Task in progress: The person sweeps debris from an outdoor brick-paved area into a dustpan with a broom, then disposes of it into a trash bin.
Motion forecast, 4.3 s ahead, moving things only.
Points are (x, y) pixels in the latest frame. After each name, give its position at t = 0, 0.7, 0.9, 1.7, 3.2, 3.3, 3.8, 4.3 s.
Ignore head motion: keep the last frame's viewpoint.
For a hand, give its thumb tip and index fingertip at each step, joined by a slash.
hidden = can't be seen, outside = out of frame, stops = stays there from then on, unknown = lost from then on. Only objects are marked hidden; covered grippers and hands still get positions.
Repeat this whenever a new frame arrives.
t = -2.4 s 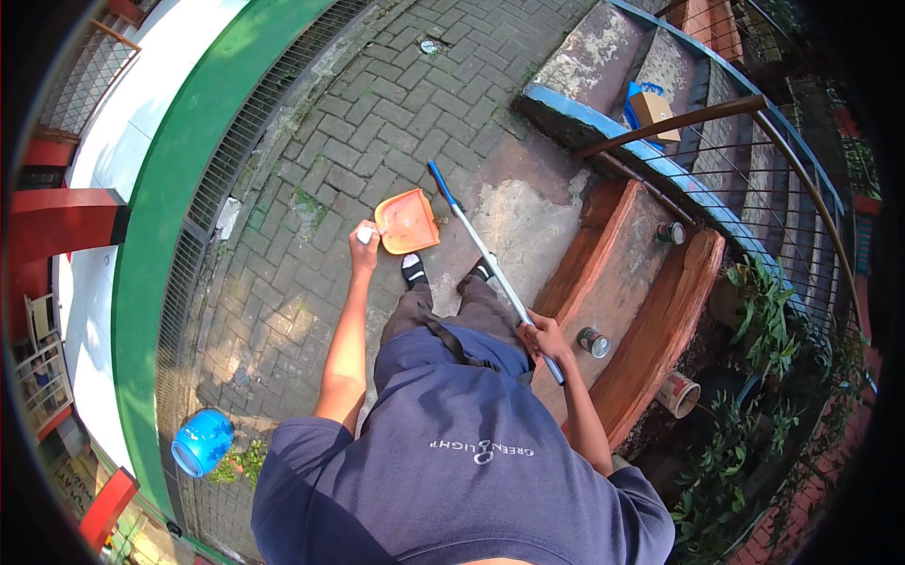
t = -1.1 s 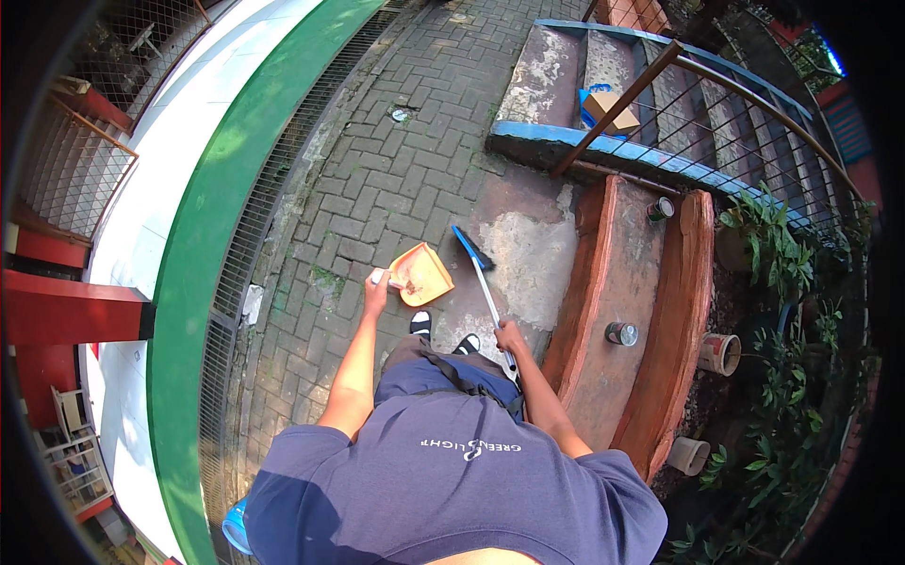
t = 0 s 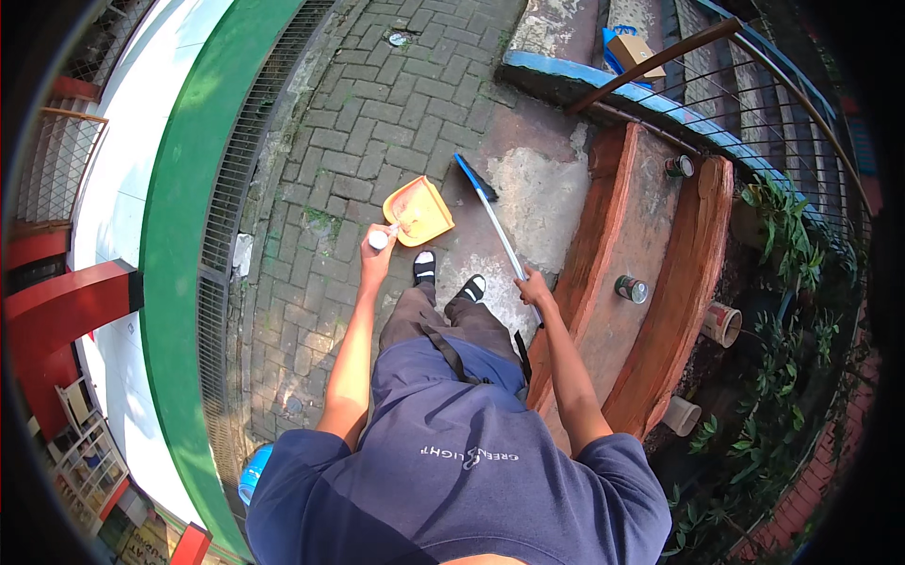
orange long-handled dustpan: (416, 213) (401, 215) (398, 216) (390, 219) (425, 208) (425, 205) (435, 215) (417, 231)
blue broom with silver handle: (499, 230) (437, 269) (449, 263) (467, 268) (471, 254) (475, 251) (508, 242) (519, 273)
left hand: (394, 233)/(390, 235) (379, 226)/(373, 233) (378, 228)/(373, 235) (371, 231)/(367, 242) (405, 220)/(401, 229) (401, 218)/(398, 227) (399, 228)/(396, 235) (393, 231)/(389, 238)
right hand: (516, 279)/(520, 269) (480, 312)/(477, 296) (503, 326)/(498, 307) (510, 322)/(505, 306) (506, 289)/(500, 277) (512, 285)/(504, 272) (564, 300)/(554, 282) (536, 314)/(534, 306)

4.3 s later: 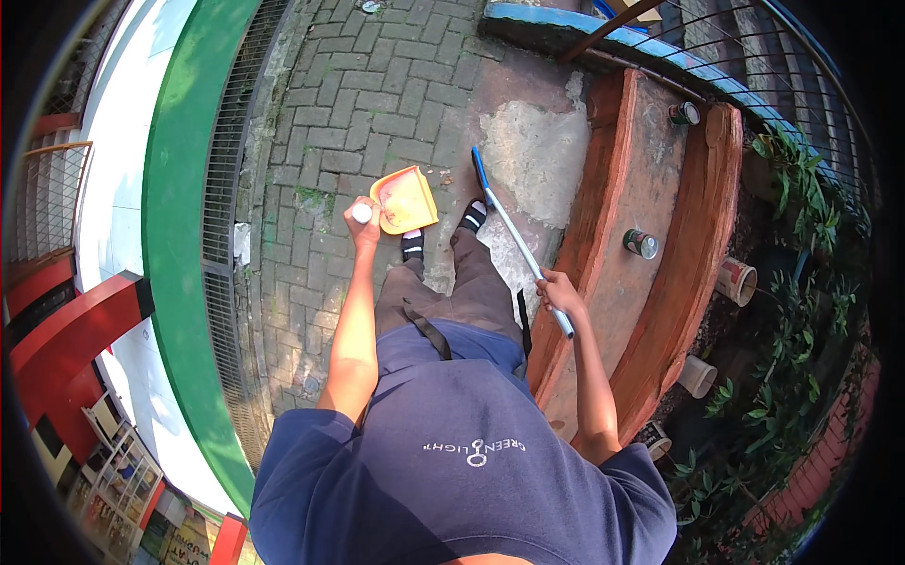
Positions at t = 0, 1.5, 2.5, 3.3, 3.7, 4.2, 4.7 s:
orange long-handled dustpan: (403, 201) (371, 192) (385, 53) outside outside outside hidden
blue broom with silver handle: (516, 236) (419, 238) (539, 103) (541, 13) outside hidden hidden
left hand: (377, 204)/(374, 211) (340, 215)/(337, 221) (304, 86)/(304, 95) outside outside outside unknown
right hand: (537, 280)/(535, 270) (465, 276)/(460, 260) (560, 117)/(549, 116) (573, 3)/(577, 7) outside unknown

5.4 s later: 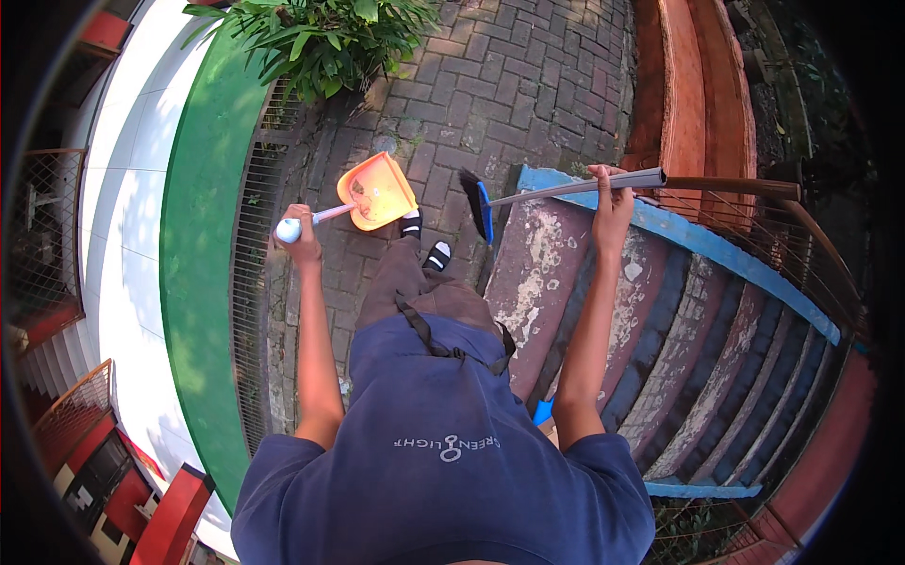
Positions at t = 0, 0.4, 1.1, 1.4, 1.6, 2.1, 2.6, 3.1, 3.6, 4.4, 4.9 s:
orange long-handled dustpan: (375, 194) (392, 120) (392, 99) (390, 99) (389, 102) (389, 103) (391, 99) (385, 102) (385, 102) (415, 91) (533, 49)
blue broom with silver handle: (552, 191) (533, 105) (504, 143) (484, 135) (456, 128) (456, 116) (451, 110) (422, 125) (456, 117) (507, 126) (598, 132)
left hand: (306, 210)/(308, 219) (361, 124)/(358, 131) (372, 107)/(367, 112) (365, 112)/(360, 118) (362, 117)/(360, 123) (361, 118)/(360, 124) (362, 114)/(360, 121) (350, 120)/(351, 128) (344, 124)/(345, 132) (365, 81)/(364, 87) outside
right hand: (604, 170)/(598, 170) (564, 108)/(566, 110) (510, 178)/(514, 179) (488, 167)/(487, 169) (466, 160)/(464, 164) (504, 150)/(497, 141) (465, 144)/(465, 141) (475, 160)/(463, 151) (474, 158)/(475, 149) (541, 170)/(528, 172) (602, 176)/(597, 177)

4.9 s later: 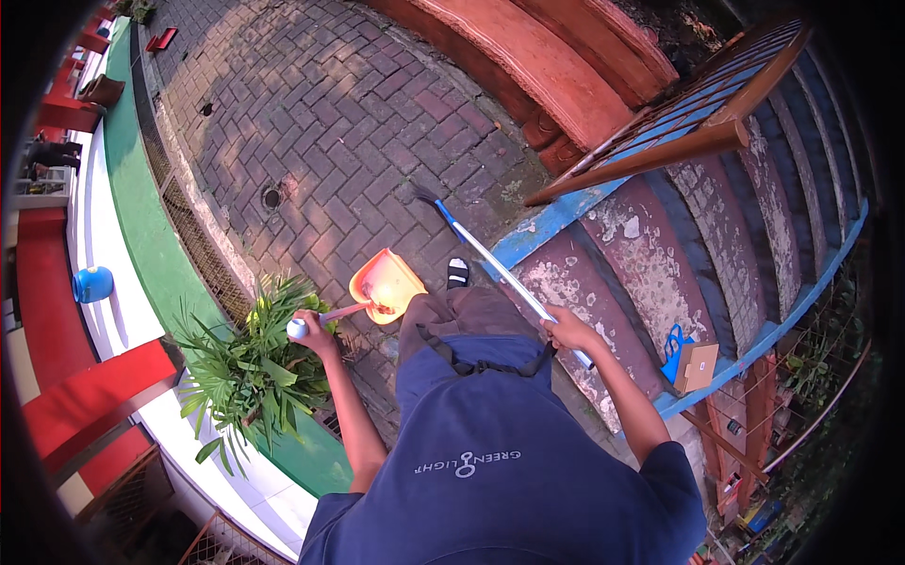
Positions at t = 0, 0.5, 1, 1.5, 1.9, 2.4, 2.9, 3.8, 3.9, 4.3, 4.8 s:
orange long-handled dustpan: (385, 288) (399, 124) (418, 79) (385, 95) (358, 103) (326, 55) (274, 21) outside outside outside outside
blue broom with silver handle: (501, 270) (524, 143) (490, 131) (462, 96) (452, 54) (430, 10) outside outside outside outside outside
left hand: (308, 309)/(314, 317) (347, 139)/(348, 149) (372, 101)/(369, 107) (340, 113)/(342, 119) (309, 127)/(312, 130) (259, 103)/(269, 103) (236, 54)/(241, 53) (185, 11)/(187, 9) (181, 8)/(184, 7) (169, 8)/(173, 6) (160, 5)/(161, 4)
right hand: (542, 321)/(539, 308) (539, 191)/(543, 181) (504, 169)/(507, 165) (503, 143)/(504, 132) (491, 91)/(493, 83) (463, 22)/(463, 23) outside outside outside outside outside

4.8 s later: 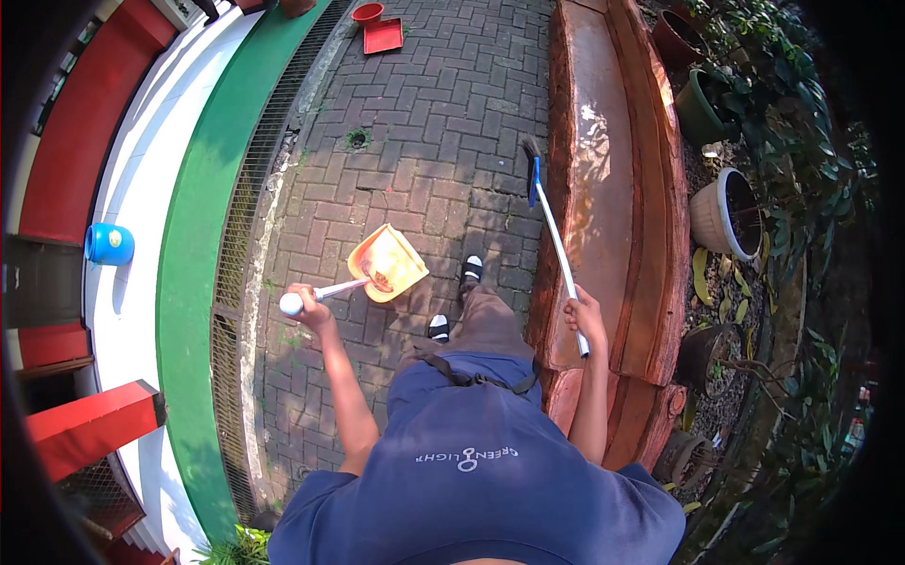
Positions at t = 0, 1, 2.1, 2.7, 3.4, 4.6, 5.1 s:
orange long-handled dustpan: (386, 264) (430, 18) outside stops
blue broom with silver handle: (554, 236) (540, 48) outside outside outside outside outside
left hand: (304, 289)/(307, 296) (395, 10)/(392, 12) outside outside outside stops
right hand: (569, 300)/(571, 283) (567, 68)/(568, 73) outside outside outside outside outside

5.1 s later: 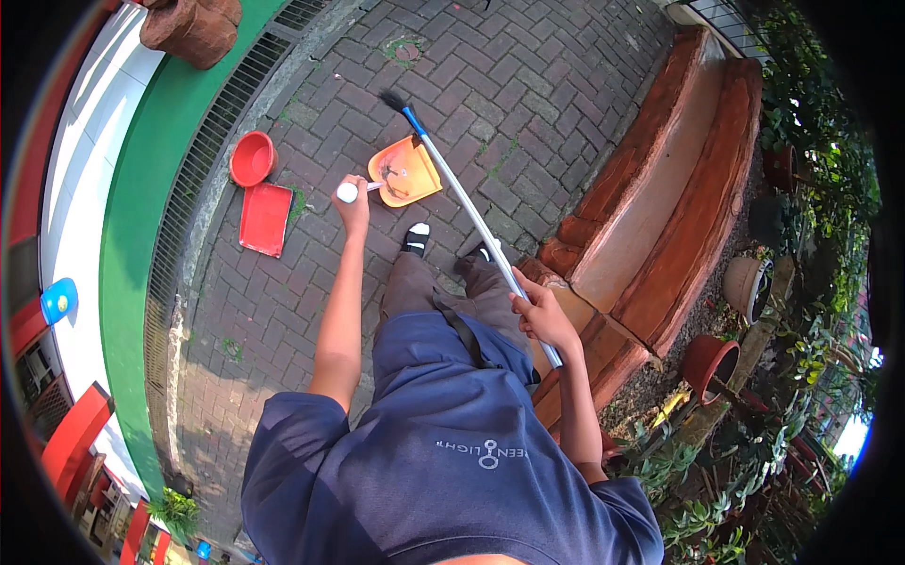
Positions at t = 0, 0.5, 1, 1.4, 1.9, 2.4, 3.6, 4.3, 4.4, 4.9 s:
orange long-handled dustpan: (402, 174) (369, 164) (355, 116) (301, 99) (274, 119) (285, 113) (324, 59) (367, 24) (383, 24) (447, 18)
blue broom with silver handle: (468, 209) (441, 210) (418, 124) (387, 58) (353, 36) (353, 59) (369, 33) (445, 28) (459, 33) (542, 75)
left hand: (362, 177)/(359, 188) (342, 165)/(344, 176) (303, 142)/(309, 153) (276, 141)/(284, 150) (271, 145)/(278, 145) (277, 144)/(283, 146) (284, 86)/(285, 89) (299, 49)/(302, 55) (311, 33)/(314, 39) (374, 1)/(372, 11)
right hand: (512, 298)/(512, 270) (501, 301)/(501, 271) (499, 188)/(493, 166) (447, 75)/(441, 66) (399, 30)/(394, 29) (397, 44)/(391, 49) (412, 28)/(406, 31) (517, 60)/(504, 59) (520, 74)/(508, 71) (563, 145)/(561, 139)

